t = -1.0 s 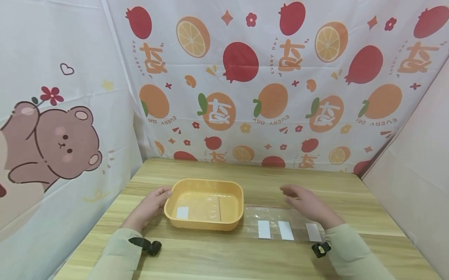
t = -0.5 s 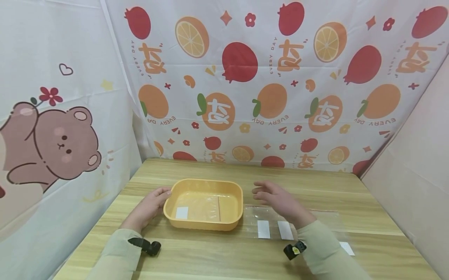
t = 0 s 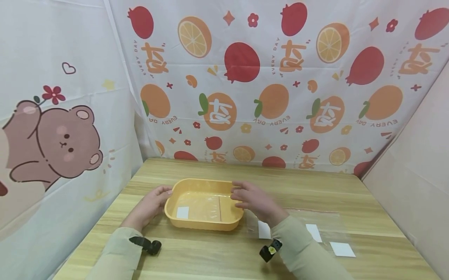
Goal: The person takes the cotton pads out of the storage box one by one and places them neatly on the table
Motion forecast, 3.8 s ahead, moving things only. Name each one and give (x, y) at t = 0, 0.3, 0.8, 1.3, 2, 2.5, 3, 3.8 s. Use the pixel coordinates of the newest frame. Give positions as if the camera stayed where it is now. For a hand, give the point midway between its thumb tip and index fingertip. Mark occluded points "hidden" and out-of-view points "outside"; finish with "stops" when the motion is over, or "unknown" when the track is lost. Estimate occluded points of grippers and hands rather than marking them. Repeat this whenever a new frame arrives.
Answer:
clear zip bag with white cotton pad: (199, 208) (199, 208) (199, 208) (197, 208) (197, 210) (197, 209) (195, 209) (213, 201)
right hand: (220, 189) (210, 191) (206, 191) (205, 191) (199, 206) (195, 208) (192, 202) (212, 186)

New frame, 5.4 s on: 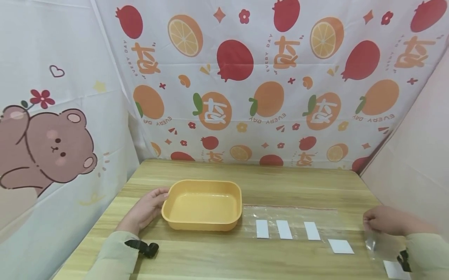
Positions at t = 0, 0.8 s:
clear zip bag with white cotton pad: (384, 252) (358, 232)
right hand: (361, 227) (332, 212)

